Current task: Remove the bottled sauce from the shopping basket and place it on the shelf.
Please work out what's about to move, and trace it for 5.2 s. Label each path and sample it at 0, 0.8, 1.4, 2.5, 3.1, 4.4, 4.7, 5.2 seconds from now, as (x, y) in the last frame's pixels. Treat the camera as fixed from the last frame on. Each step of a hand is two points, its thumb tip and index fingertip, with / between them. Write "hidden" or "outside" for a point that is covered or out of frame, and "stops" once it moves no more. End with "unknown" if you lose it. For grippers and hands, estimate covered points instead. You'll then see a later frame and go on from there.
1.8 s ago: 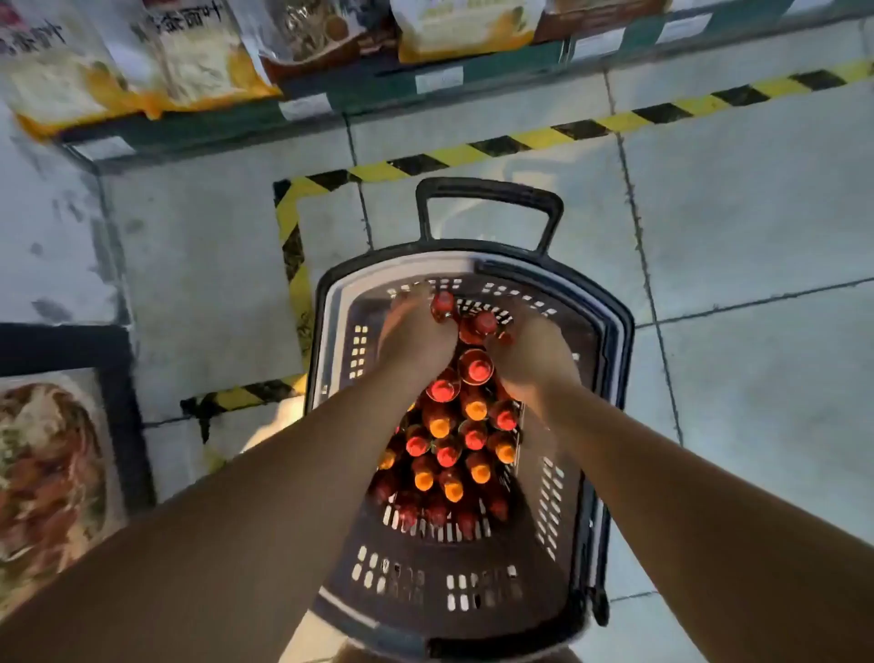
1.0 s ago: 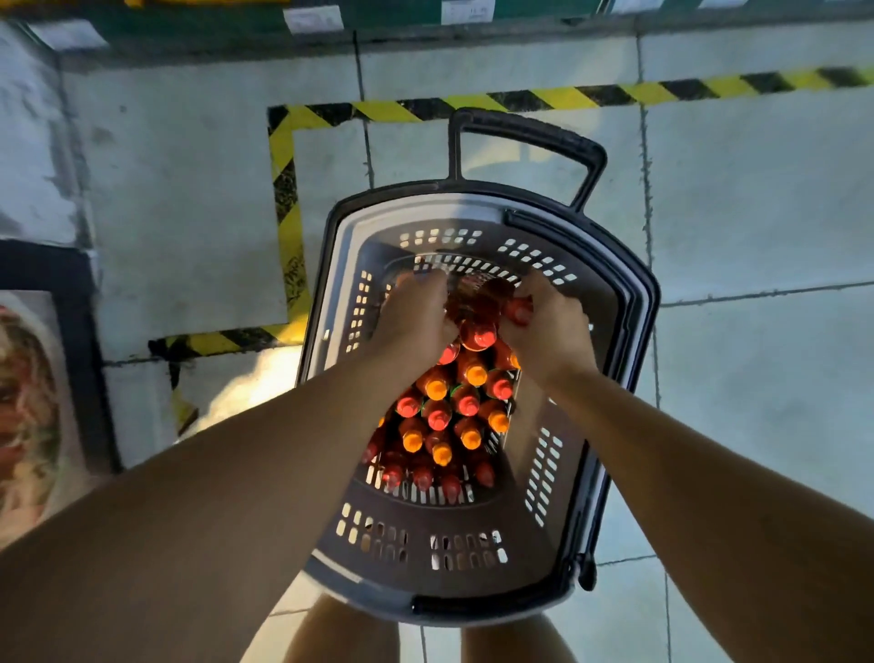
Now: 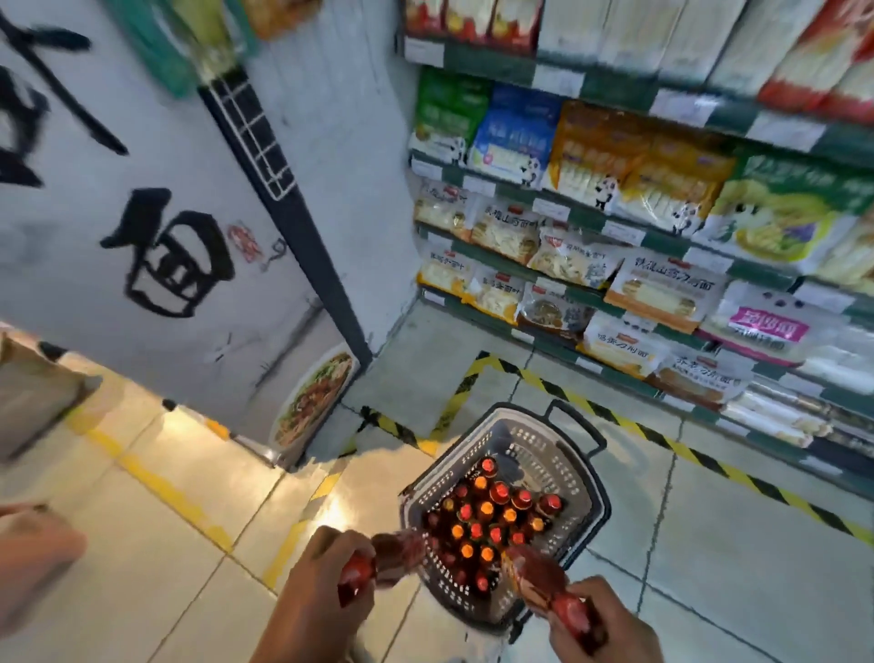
red sauce bottle with red and yellow label: (385, 561) outside outside (157, 435) (204, 420) (228, 395) (215, 406) (153, 429)
red sauce bottle with red and yellow label: (544, 585) outside outside (187, 448) (215, 434) (266, 410) (251, 417) (175, 442)
left hand: (362, 602)/(376, 571) outside outside (166, 424)/(164, 419) (208, 401)/(211, 387) (236, 406)/(228, 384) (229, 416)/(220, 414) (169, 487)/(177, 472)
right hand: (558, 610)/(557, 618) outside (37, 500)/(34, 487) (205, 446)/(208, 446) (219, 418)/(232, 413) (263, 419)/(284, 411) (249, 427)/(267, 424) (184, 489)/(206, 469)

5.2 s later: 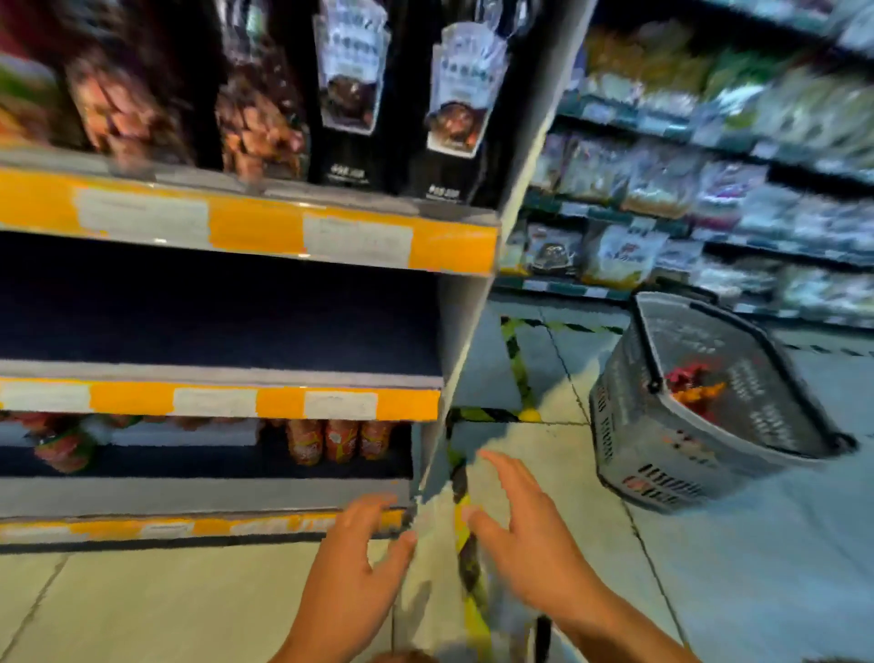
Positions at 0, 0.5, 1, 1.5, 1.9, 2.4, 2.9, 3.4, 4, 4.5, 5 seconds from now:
red-capped sauce bottle with orange label: hidden (668, 385) (668, 385) (668, 385) (668, 385) (668, 385) (675, 377) (731, 312) (753, 317) (708, 520) outside
red-capped sauce bottle with orange label: hidden (684, 380) (684, 380) (684, 380) (684, 380) (684, 380) (693, 370) (788, 311) (873, 310) outside (571, 617)
left hand: (415, 530)/(407, 495) (721, 461)/(714, 433) outside (803, 305)/(769, 313) (728, 333)/(708, 337) (683, 376)/(680, 371) (685, 368)/(679, 363) (750, 303)/(734, 297) (785, 291)/(756, 291) (778, 525)/(715, 509) outside
right hand: (466, 501)/(479, 444) (797, 470)/(795, 428) outside outside/(860, 324) (773, 342)/(763, 332) (704, 374)/(692, 364) (699, 366)/(693, 365) (830, 317)/(827, 312) outside outside outside/(643, 592)

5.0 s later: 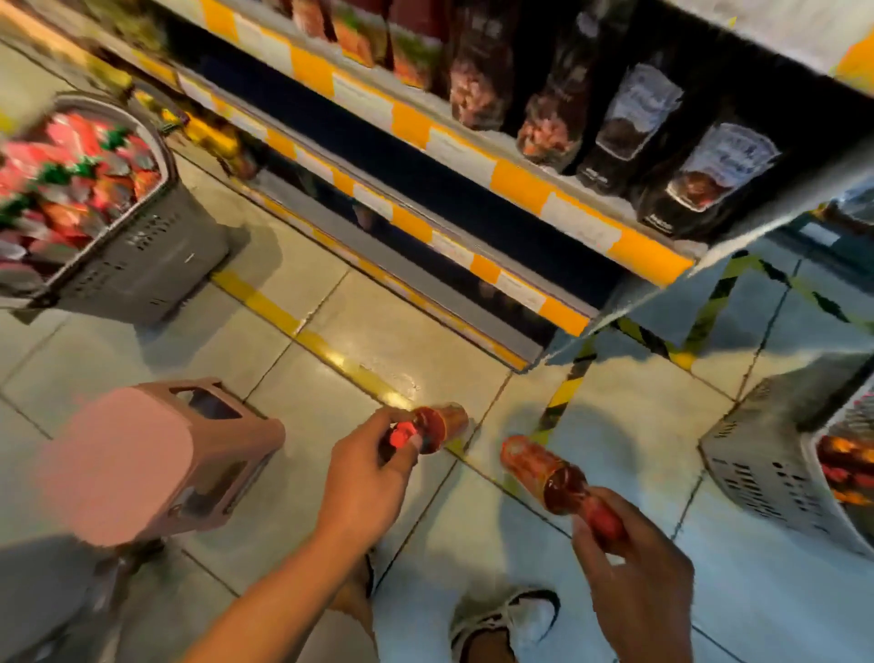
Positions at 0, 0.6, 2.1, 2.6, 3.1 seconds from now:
red-capped sauce bottle with orange label: (434, 428) (374, 292) (433, 259) stops
red-capped sauce bottle with orange label: (549, 478) (425, 313) (453, 278) stops
left hand: (416, 437)/(418, 422) (370, 288)/(369, 288) (433, 273)/(427, 261) stops
right hand: (568, 529)/(584, 495) (443, 315)/(444, 310) (446, 289)/(458, 292) unknown

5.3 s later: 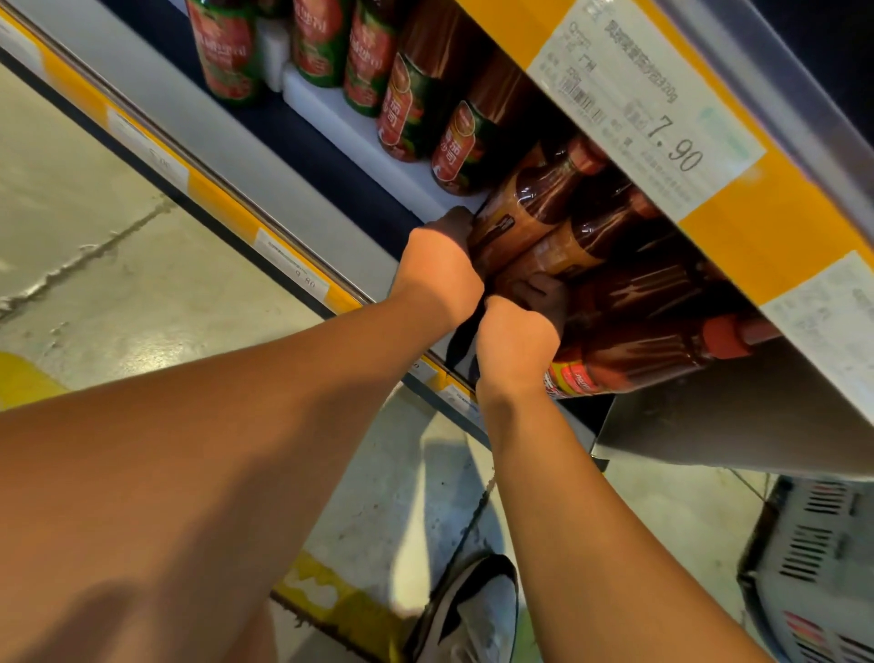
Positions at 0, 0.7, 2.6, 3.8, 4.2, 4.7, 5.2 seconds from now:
red-capped sauce bottle with orange label: (522, 215) (517, 237) (517, 237) (517, 237) (517, 237) (517, 237) hidden
red-capped sauce bottle with orange label: (563, 250) (562, 270) (562, 270) (562, 270) (562, 270) (562, 270) hidden
left hand: (465, 264)/(471, 232) (508, 399)/(538, 373) (560, 362)/(554, 361) (586, 324)/(568, 306) (605, 425)/(581, 391) outside outside
right hand: (488, 302)/(501, 288) (556, 375)/(582, 386) (559, 375)/(580, 407) (609, 349)/(652, 353) (617, 476)/(655, 437) outside outside

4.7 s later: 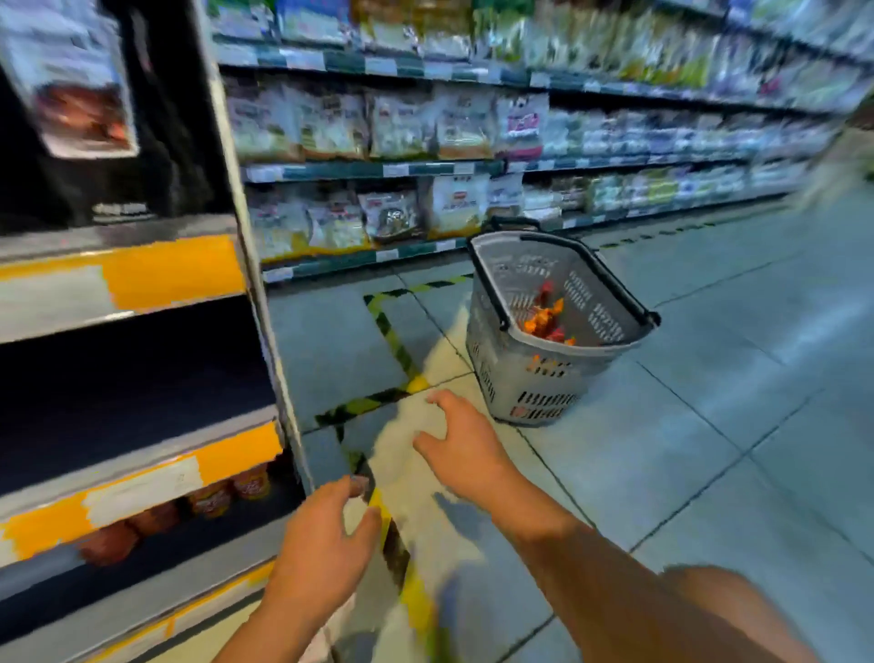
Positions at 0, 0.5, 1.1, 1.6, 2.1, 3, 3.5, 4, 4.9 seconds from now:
red-capped sauce bottle with orange label: hidden (492, 315) (492, 315) (492, 315) (497, 314) (554, 186) (807, 21) hidden hidden
red-capped sauce bottle with orange label: (542, 297) (542, 297) (542, 297) (542, 297) (539, 300) (613, 181) (829, 26) outside outside
left hand: (379, 503)/(373, 485) (592, 290)/(574, 288) (576, 258)/(558, 264) (522, 272)/(515, 272) (500, 302)/(497, 298) (580, 146)/(550, 168) outside unknown
right hand: (414, 429)/(428, 392) (634, 302)/(631, 285) (630, 259)/(620, 259) (563, 268)/(558, 267) (549, 294)/(548, 295) (666, 177)/(661, 167) outside outside outside

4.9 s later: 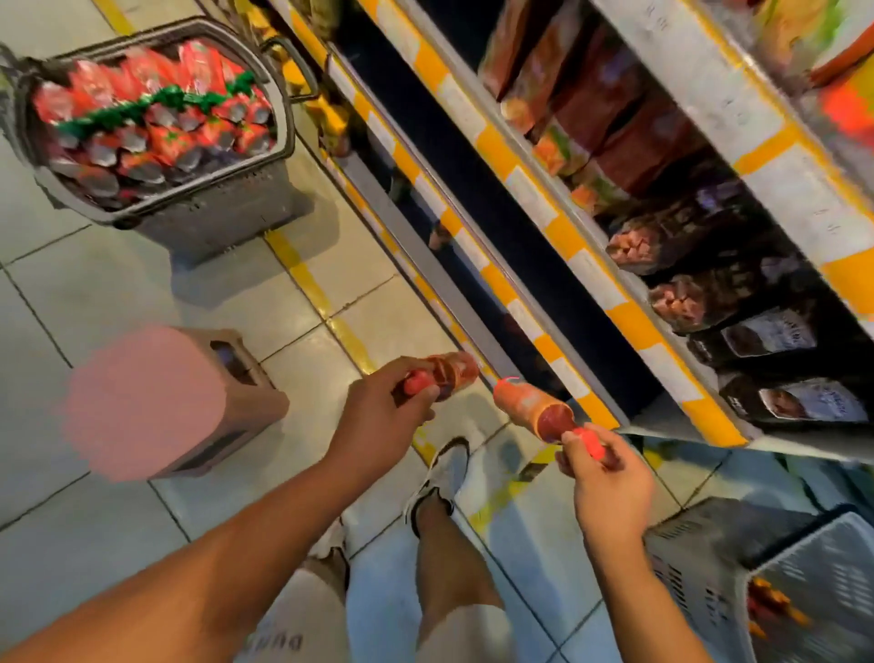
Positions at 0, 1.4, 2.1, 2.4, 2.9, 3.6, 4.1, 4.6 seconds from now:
red-capped sauce bottle with orange label: (445, 375) (501, 335) (509, 329) (506, 329) (512, 330) (519, 327) stops
red-capped sauce bottle with orange label: (539, 411) (512, 353) (528, 356) (529, 358) (528, 354) (533, 350) stops
left hand: (433, 388)/(438, 375) (521, 330)/(509, 323) (499, 346)/(498, 327) (488, 348)/(491, 331) (491, 350)/(488, 333) (496, 349)/(492, 331) (500, 343)/(493, 322) (498, 346)/(497, 323)
right hand: (573, 439)/(581, 431) (518, 349)/(534, 346) (514, 354)/(533, 363) (516, 366)/(525, 371) (507, 360)/(518, 362) (513, 359)/(515, 372) (517, 354)/(528, 359) (509, 362)/(529, 359)

